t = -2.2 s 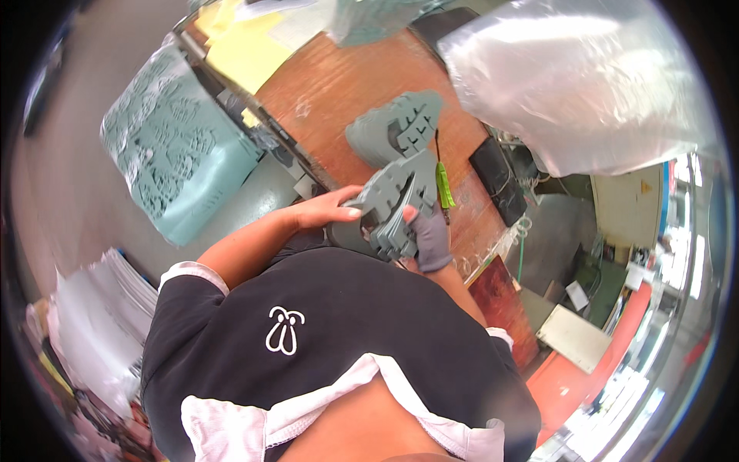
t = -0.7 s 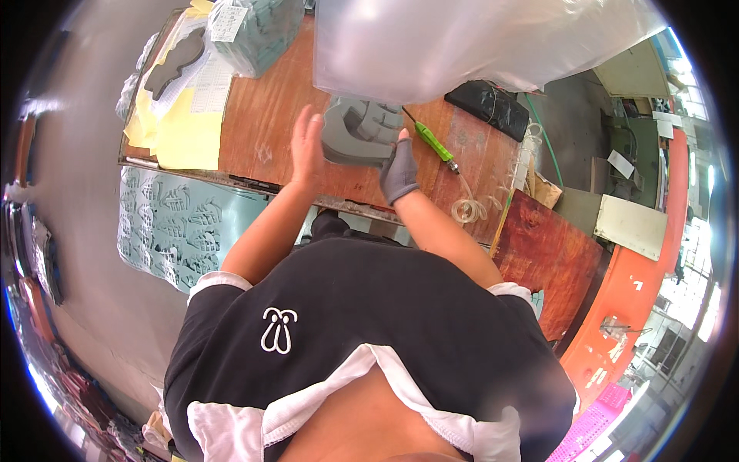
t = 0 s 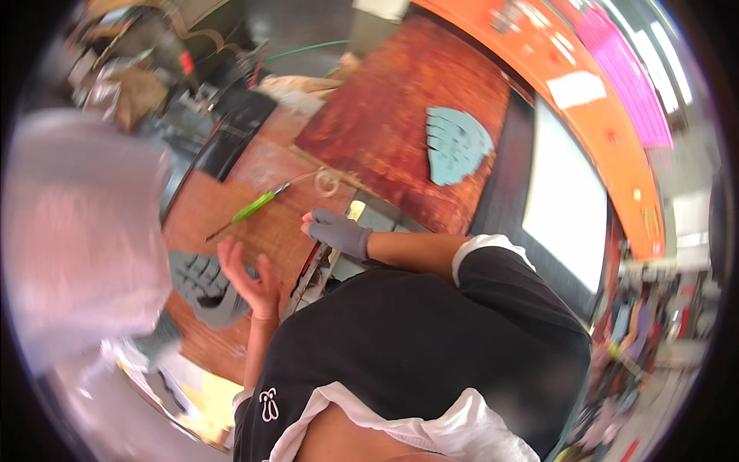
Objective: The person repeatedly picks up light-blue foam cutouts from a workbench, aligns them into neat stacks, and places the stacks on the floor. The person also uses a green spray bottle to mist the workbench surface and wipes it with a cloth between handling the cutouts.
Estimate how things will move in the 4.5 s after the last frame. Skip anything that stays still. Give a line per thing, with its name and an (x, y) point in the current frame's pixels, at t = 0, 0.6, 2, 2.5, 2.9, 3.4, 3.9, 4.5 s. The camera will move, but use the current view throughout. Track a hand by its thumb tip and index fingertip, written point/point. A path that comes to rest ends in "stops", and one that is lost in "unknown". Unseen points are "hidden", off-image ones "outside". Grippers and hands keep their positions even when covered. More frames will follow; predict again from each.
light-blue stack of foam cutouts: (456, 144) (454, 143) (449, 133) (443, 133) (444, 141) (421, 187) (430, 178) (423, 171)
left hand: (261, 258)/(239, 244) (435, 125)/(423, 116) (454, 118)/(447, 120) (451, 106)/(444, 96) (448, 109)/(445, 106) (433, 182)/(441, 177) (374, 129)/(370, 122) (352, 163)/(351, 151)
right hand: (306, 229)/(307, 221) (495, 218)/(486, 211) (470, 223)/(474, 223) (470, 224)/(474, 224) (473, 227)/(477, 228) (434, 190)/(459, 183) (397, 194)/(423, 159) (391, 194)/(407, 163)

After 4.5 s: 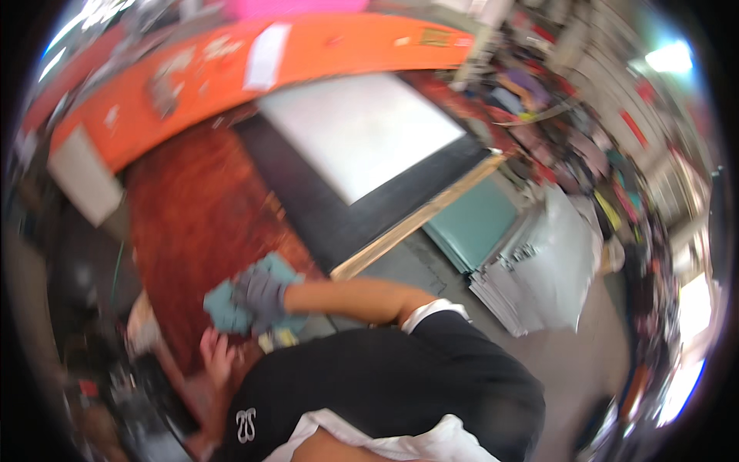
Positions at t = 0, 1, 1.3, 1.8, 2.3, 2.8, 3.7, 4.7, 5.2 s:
light-blue stack of foam cutouts: (245, 300) (261, 309) (266, 281) (297, 287) (310, 286) (341, 301) (334, 318) (328, 298) (275, 262)
left hand: (220, 337)/(211, 328) (263, 326)/(260, 307) (254, 304)/(270, 269) (258, 289)/(295, 282) (263, 273)/(316, 270) (333, 347)/(348, 311) (306, 305)/(340, 310) (308, 312)/(318, 290) (220, 255)/(256, 248)
right hand: (258, 326)/(238, 294) (259, 301)/(252, 280) (273, 272)/(263, 254) (311, 272)/(299, 260) (328, 276)/(319, 262) (361, 309)/(339, 246) (355, 336)/(345, 308) (336, 288)/(333, 267) (293, 239)/(289, 227)

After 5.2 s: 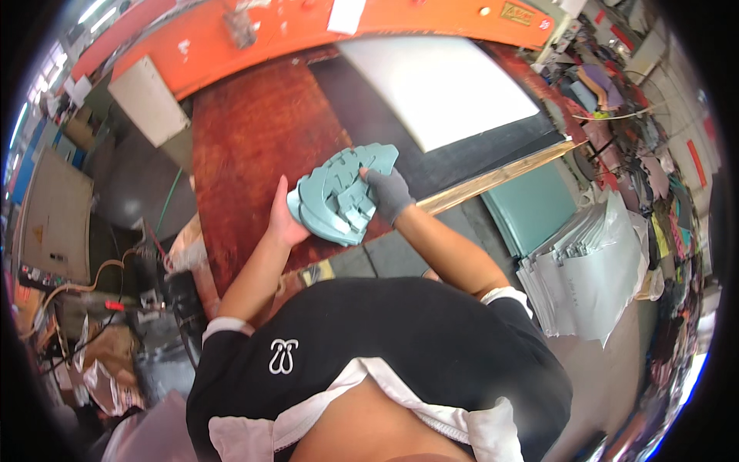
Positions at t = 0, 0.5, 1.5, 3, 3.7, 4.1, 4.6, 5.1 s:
light-blue stack of foam cutouts: (341, 194) (328, 203) (332, 197) (335, 178) (337, 181) (338, 188) (340, 192) (332, 191)
left hand: (285, 179)/(323, 177) (309, 205)/(310, 188) (311, 209)/(292, 167) (325, 215)/(319, 190) (334, 215)/(330, 205) (332, 212)/(323, 194) (319, 187)/(321, 176) (337, 247)/(330, 208)
right hand: (363, 174)/(360, 163) (364, 183)/(366, 156) (354, 215)/(364, 175) (351, 200)/(362, 170) (356, 200)/(363, 174) (356, 202)/(363, 177) (356, 204)/(363, 185) (355, 202)/(362, 188)

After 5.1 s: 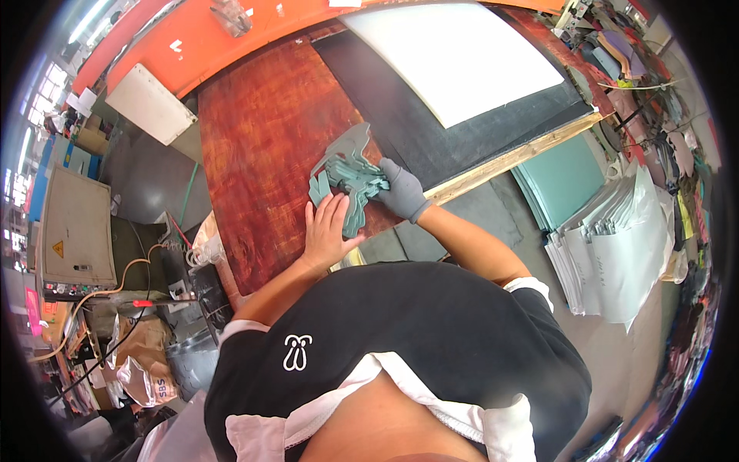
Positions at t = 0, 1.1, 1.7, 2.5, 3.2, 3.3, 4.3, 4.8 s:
light-blue stack of foam cutouts: (348, 177) (343, 185) (351, 184) (347, 219) (384, 223) (380, 223) (350, 180) (327, 190)
left hand: (357, 234)/(345, 195) (327, 201)/(336, 150) (338, 196)/(335, 171) (308, 195)/(370, 212) (395, 226)/(402, 240) (392, 227)/(404, 242) (327, 168)/(350, 184) (298, 185)/(322, 177)
right hand: (373, 187)/(379, 171) (373, 207)/(374, 188) (377, 195)/(380, 170) (384, 204)/(385, 188) (409, 194)/(409, 183) (409, 194)/(409, 183) (419, 165)/(430, 139) (480, 259)/(482, 258)

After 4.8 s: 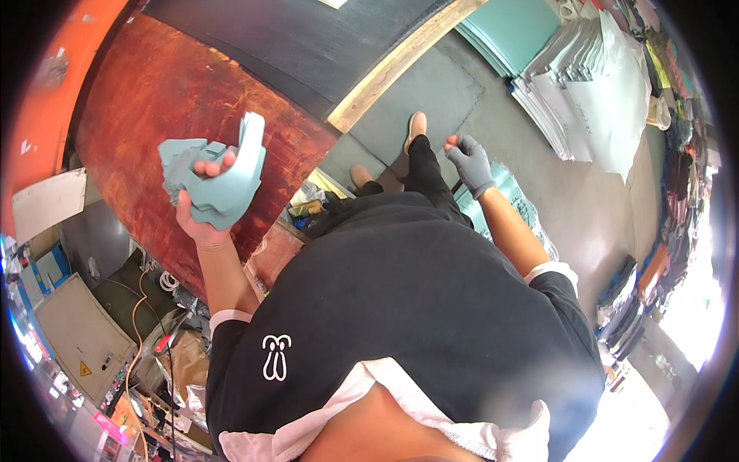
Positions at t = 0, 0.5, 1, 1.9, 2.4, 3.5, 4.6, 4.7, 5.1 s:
light-blue stack of foam cutouts: (214, 176) (231, 126) (235, 148) (497, 106) (414, 174) (498, 199) (494, 118) (495, 118) (485, 122)
left hand: (180, 194)/(199, 167) (209, 160)/(238, 117) (205, 181)/(228, 134) (508, 130)/(499, 127) (425, 183)/(428, 188) (513, 203)/(515, 207) (501, 118)/(503, 117) (498, 115)/(502, 114) (491, 113)/(493, 114)
right hand: (446, 145)/(448, 142) (456, 106)/(456, 100) (471, 111)/(469, 102) (521, 179)/(517, 177) (542, 163)/(538, 160) (552, 85)/(544, 81) (499, 119)/(503, 122) (495, 117)/(500, 119) (484, 120)/(486, 125)

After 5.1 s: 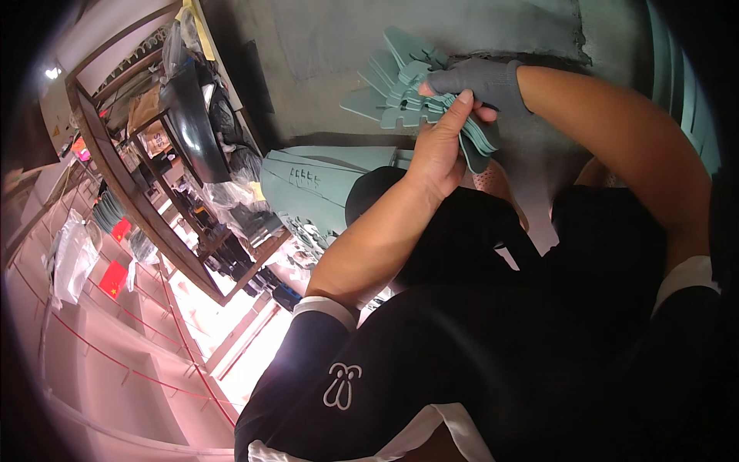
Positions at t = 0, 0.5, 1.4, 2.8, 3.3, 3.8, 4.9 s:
light-blue stack of foam cutouts: (418, 97) (430, 86) (449, 50) (442, 50) (448, 53) (450, 65) (433, 57)
left hand: (465, 94)/(478, 106) (473, 93)/(494, 91) (497, 60)/(498, 52) (496, 72)/(485, 50) (496, 85)/(484, 83) (495, 90)/(498, 94) (435, 70)/(442, 65)
right hand: (427, 90)/(444, 109) (449, 66)/(467, 87) (468, 46)/(471, 44) (458, 48)/(448, 42) (457, 64)/(456, 64) (452, 65)/(444, 63) (434, 40)/(431, 43)

